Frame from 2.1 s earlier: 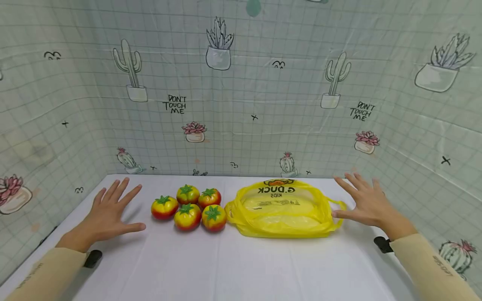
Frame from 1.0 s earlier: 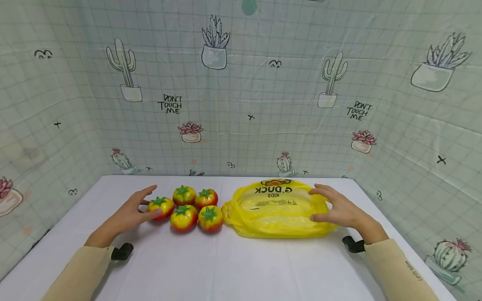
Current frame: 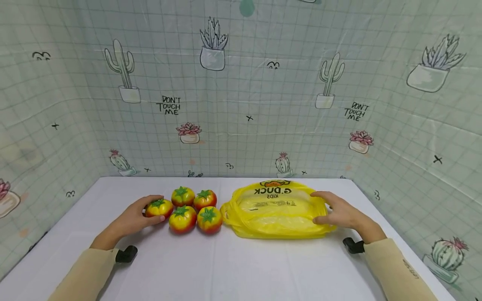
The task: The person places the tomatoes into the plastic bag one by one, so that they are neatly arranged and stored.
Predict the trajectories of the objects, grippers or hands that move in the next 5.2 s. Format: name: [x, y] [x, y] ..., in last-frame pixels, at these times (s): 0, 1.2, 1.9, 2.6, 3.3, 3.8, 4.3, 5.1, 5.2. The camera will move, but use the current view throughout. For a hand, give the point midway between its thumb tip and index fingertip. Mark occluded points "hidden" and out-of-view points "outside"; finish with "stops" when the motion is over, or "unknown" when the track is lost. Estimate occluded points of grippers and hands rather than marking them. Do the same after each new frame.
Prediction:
red and yellow tomato: [159, 211] [157, 204] [171, 200] [193, 205] [224, 206] [246, 204] [263, 195] [279, 195] [279, 195]
left hand: [168, 206] [166, 199] [179, 195] [202, 201] [233, 203] [253, 202] [271, 196] [284, 194] [285, 195]

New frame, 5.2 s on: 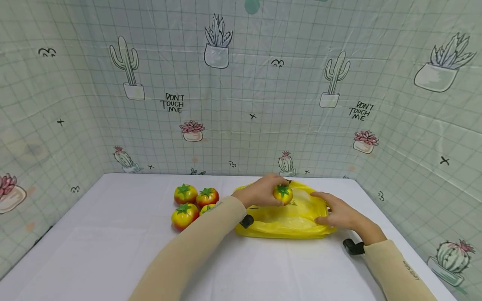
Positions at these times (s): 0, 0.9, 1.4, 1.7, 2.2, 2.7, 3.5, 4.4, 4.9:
red and yellow tomato: [282, 194] [291, 199] stops
left hand: [287, 194] [297, 198] [301, 199] [301, 199] [302, 199] [301, 197] [287, 204] [256, 221] [232, 216]

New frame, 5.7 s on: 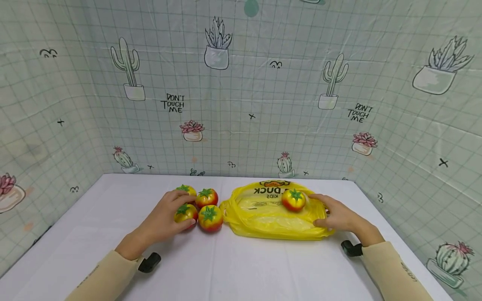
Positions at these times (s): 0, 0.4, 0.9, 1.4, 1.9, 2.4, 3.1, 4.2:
red and yellow tomato: [185, 217] [185, 217] [185, 217] [185, 217] [184, 218] [184, 218] [183, 217] [192, 211]

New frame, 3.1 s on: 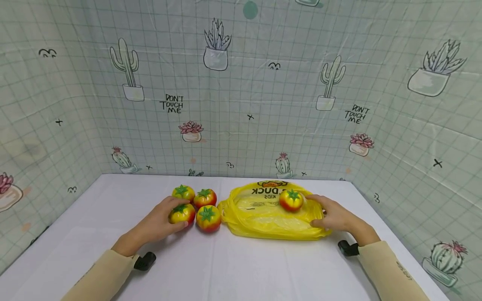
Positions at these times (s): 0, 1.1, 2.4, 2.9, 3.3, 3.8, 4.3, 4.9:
red and yellow tomato: [182, 217] [191, 211] [242, 198] [252, 196] [261, 192] [267, 189] [269, 192] [268, 196]
left hand: [191, 212] [200, 207] [250, 196] [260, 195] [268, 191] [275, 189] [276, 191] [275, 195]

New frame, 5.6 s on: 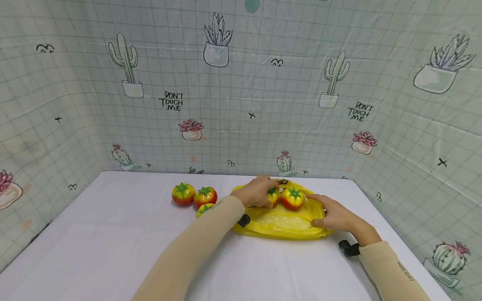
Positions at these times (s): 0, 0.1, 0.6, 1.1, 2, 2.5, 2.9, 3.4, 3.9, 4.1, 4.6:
left hand: [277, 197] [278, 197] [278, 196] [275, 192] [264, 201] [247, 204] [233, 202] [214, 201] [199, 193] [195, 192] [190, 190]

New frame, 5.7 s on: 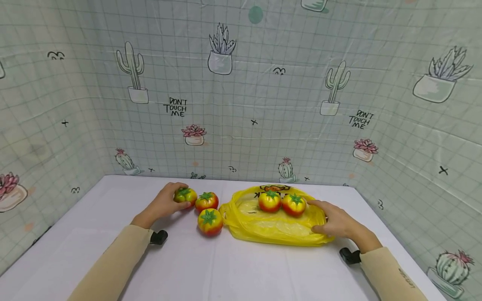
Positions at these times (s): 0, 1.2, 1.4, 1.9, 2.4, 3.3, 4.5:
red and yellow tomato: [185, 198] [184, 199] [184, 199] [185, 197] [195, 195] [216, 195] [244, 199]
left hand: [191, 194] [190, 196] [190, 196] [191, 195] [202, 193] [222, 193] [249, 196]

